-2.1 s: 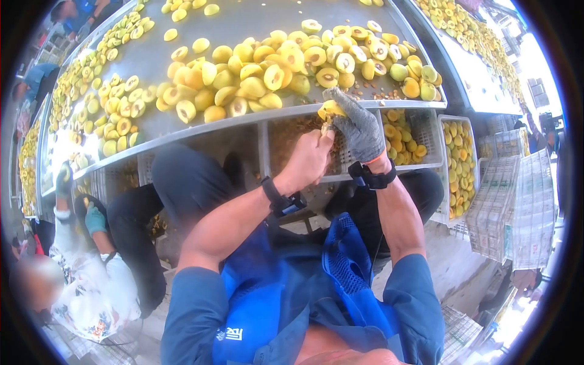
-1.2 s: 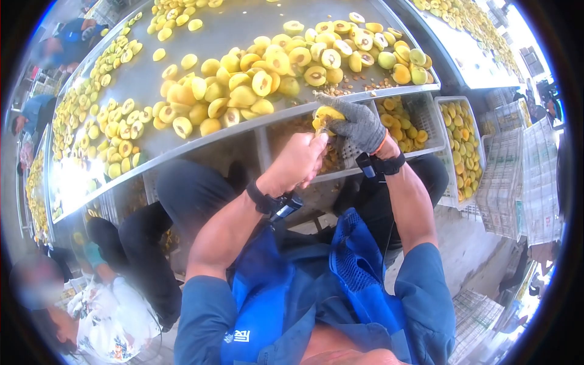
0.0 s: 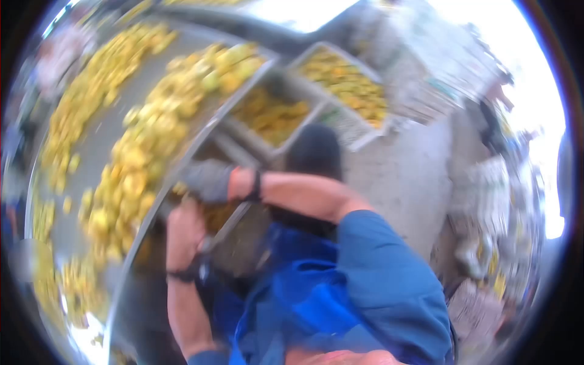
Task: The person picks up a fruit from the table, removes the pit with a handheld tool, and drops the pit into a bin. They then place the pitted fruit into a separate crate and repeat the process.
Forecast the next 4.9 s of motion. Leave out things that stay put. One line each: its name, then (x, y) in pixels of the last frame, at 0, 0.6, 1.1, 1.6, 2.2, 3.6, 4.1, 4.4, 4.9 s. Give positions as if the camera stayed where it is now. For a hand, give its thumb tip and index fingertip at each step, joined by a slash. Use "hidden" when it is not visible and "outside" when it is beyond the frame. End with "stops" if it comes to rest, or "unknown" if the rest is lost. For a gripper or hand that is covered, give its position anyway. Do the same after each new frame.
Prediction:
metal pitting tool with wooden handle: (179, 198) (175, 197) (180, 199) (183, 198) (181, 198) (171, 204) (174, 207) (175, 204) (174, 209)
left hand: (194, 204)/(198, 218) (180, 202)/(175, 212) (187, 203)/(182, 212) (189, 205)/(184, 213) (186, 203)/(182, 212) (178, 202)/(184, 215) (184, 210)/(189, 222) stops
right hand: (197, 189)/(180, 181) (180, 189)/(162, 170) (178, 190)/(171, 177) (182, 191)/(172, 178) (181, 191)/(164, 178) (176, 189)/(159, 176) (180, 192)/(166, 176) (177, 188)/(159, 173) (181, 194)/(164, 177)

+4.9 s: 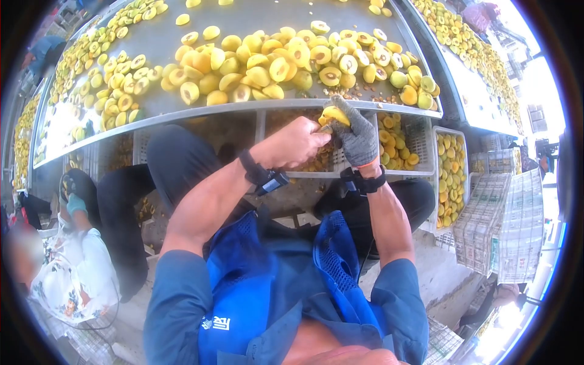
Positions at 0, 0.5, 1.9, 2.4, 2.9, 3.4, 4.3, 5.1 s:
metal pitting tool with wooden handle: (321, 129) (322, 125) (320, 117) (308, 128) (308, 128) (308, 118) (320, 108) (322, 115)
yellow peach half: (334, 115) (334, 115) (347, 118) (370, 121) hidden hidden hidden hidden
yellow peach half: (329, 76) (329, 76) (329, 76) (329, 76) (329, 76) (317, 73) (328, 94) (332, 102)
left hand: (331, 136)/(322, 148) (324, 130)/(310, 137) (323, 122)/(310, 137) (307, 135)/(296, 133) (309, 136)/(298, 135) (311, 126)/(302, 126) (320, 118)/(319, 133) (324, 123)/(315, 134)
right hand: (332, 125)/(336, 100) (331, 125)/(335, 99) (342, 113)/(348, 103) (384, 107)/(375, 104) (390, 105)/(394, 95) (318, 72)/(328, 66) (331, 101)/(336, 81) (334, 110)/(332, 91)

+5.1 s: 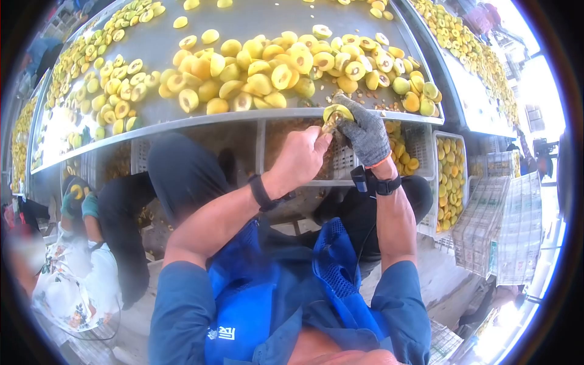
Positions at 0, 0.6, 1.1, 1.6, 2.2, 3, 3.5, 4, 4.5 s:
metal pitting tool with wooden handle: (328, 128) (333, 129) (334, 131) (335, 140) (339, 143) (338, 141) (339, 140) (341, 153) (324, 133)
yellow peach half: (338, 114) (344, 117) (342, 116) (347, 126) (354, 127) (351, 123) (348, 125) (351, 132) (392, 127)
left hand: (329, 135)/(320, 147) (332, 136)/(329, 147) (334, 131)/(333, 151) (336, 140)/(329, 161) (337, 137)/(337, 160) (335, 133)/(340, 156) (343, 144)/(333, 156) (340, 143)/(335, 170) (322, 140)/(308, 147)
right hand: (339, 121)/(338, 101) (345, 122)/(342, 100) (342, 121)/(339, 98) (344, 129)/(340, 114) (350, 131)/(347, 106) (348, 131)/(351, 102) (347, 133)/(344, 116) (349, 144)/(344, 119) (386, 127)/(387, 118)

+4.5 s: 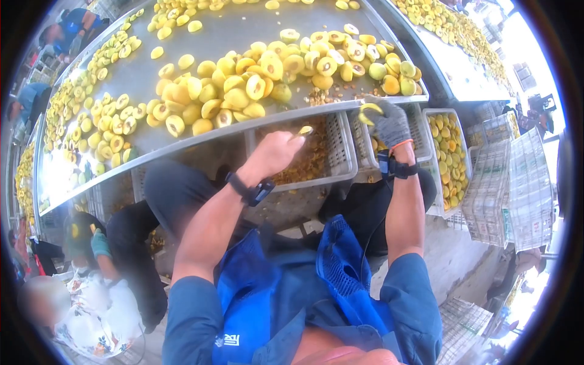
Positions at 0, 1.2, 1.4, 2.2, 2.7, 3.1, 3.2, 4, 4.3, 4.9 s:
metal pitting tool with wooden handle: (304, 132) (299, 140) (297, 136) (284, 120) (298, 119) (281, 108) (289, 113) (301, 112) (303, 119) (310, 123)
yellow peach half: (346, 72) (348, 70) (346, 69) (305, 111) (312, 108) (302, 115) (308, 114) (318, 108) stops
left hand: (302, 140)/(291, 149) (305, 145)/(289, 150) (302, 141)/(288, 145) (299, 121)/(299, 127) (302, 127)/(298, 137) (292, 115)/(287, 111) (297, 113)/(291, 109) (302, 122)/(299, 125) (307, 127)/(298, 138) (313, 132)/(304, 146)
right hand: (364, 114)/(365, 105) (343, 73)/(354, 70) (345, 73)/(351, 66) (305, 122)/(309, 94) (311, 115)/(314, 89) (301, 128)/(302, 99) (302, 128)/(306, 97) (317, 115)/(324, 87) (314, 116)/(321, 86) (322, 118)/(318, 92)

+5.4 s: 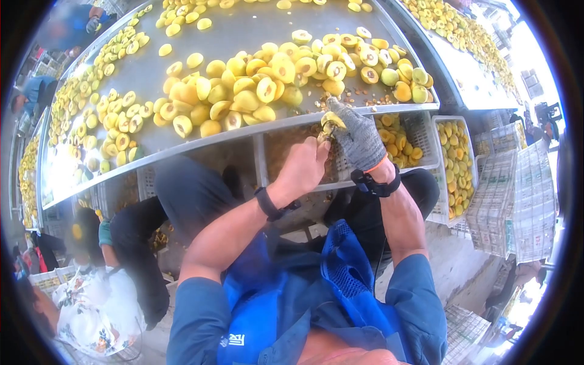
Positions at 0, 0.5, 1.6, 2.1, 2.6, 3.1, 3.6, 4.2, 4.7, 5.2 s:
metal pitting tool with wooden handle: (325, 134) (324, 137) (330, 160) (323, 158) (319, 152) (315, 144) (311, 136) (310, 129) stops
yellow peach half: (332, 120) (330, 122) (335, 139) (332, 134) (339, 128) (336, 129) hidden hidden hidden hidden
yellow peach half: (333, 87) (333, 87) (333, 87) (333, 87) (333, 87) (333, 87) (333, 87) (336, 86) (328, 109) (323, 114)
left hand: (325, 143)/(316, 154) (328, 141)/(326, 162) (331, 153)/(326, 178) (321, 151)/(325, 173) (318, 143)/(322, 166) (311, 138)/(317, 159) (313, 141)/(314, 159) (312, 135)/(314, 154) (315, 132)/(319, 151) (316, 131)/(317, 150)
right hand: (336, 128)/(331, 102) (335, 130)/(328, 101) (336, 147)/(327, 128) (330, 143)/(325, 122) (328, 135)/(333, 114) (340, 125)/(337, 123) (394, 116)/(401, 105) (331, 90)/(341, 85) (327, 120)/(323, 94) (323, 121)/(325, 98)

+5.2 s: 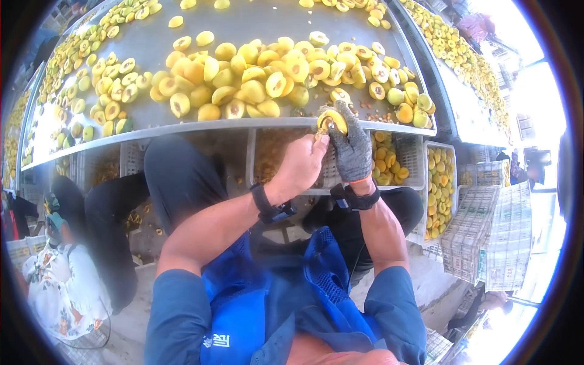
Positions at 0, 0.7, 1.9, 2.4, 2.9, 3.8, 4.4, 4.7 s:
metal pitting tool with wooden handle: (320, 134) (329, 143) (340, 166) (308, 149) (322, 150) (322, 129) (329, 135) (332, 139)
yellow peach half: (332, 121) (341, 129) (350, 146) (377, 138) hidden hidden hidden hidden
yellow peach half: (339, 96) (339, 96) (339, 96) (339, 96) (339, 96) (332, 118) (342, 121) (344, 124)
left hand: (325, 137)/(321, 156) (332, 147)/(329, 170) (340, 156)/(322, 185) (314, 159)/(295, 160) (327, 158)/(308, 159) (322, 135)/(317, 150) (332, 140)/(327, 161) (333, 142)/(331, 164)
right hand: (332, 129)/(339, 106) (337, 136)/(340, 110) (344, 154)/(340, 128) (368, 140)/(371, 124) (361, 104)/(369, 91) (335, 125)/(340, 106) (340, 126)/(347, 108) (339, 130)/(345, 110)

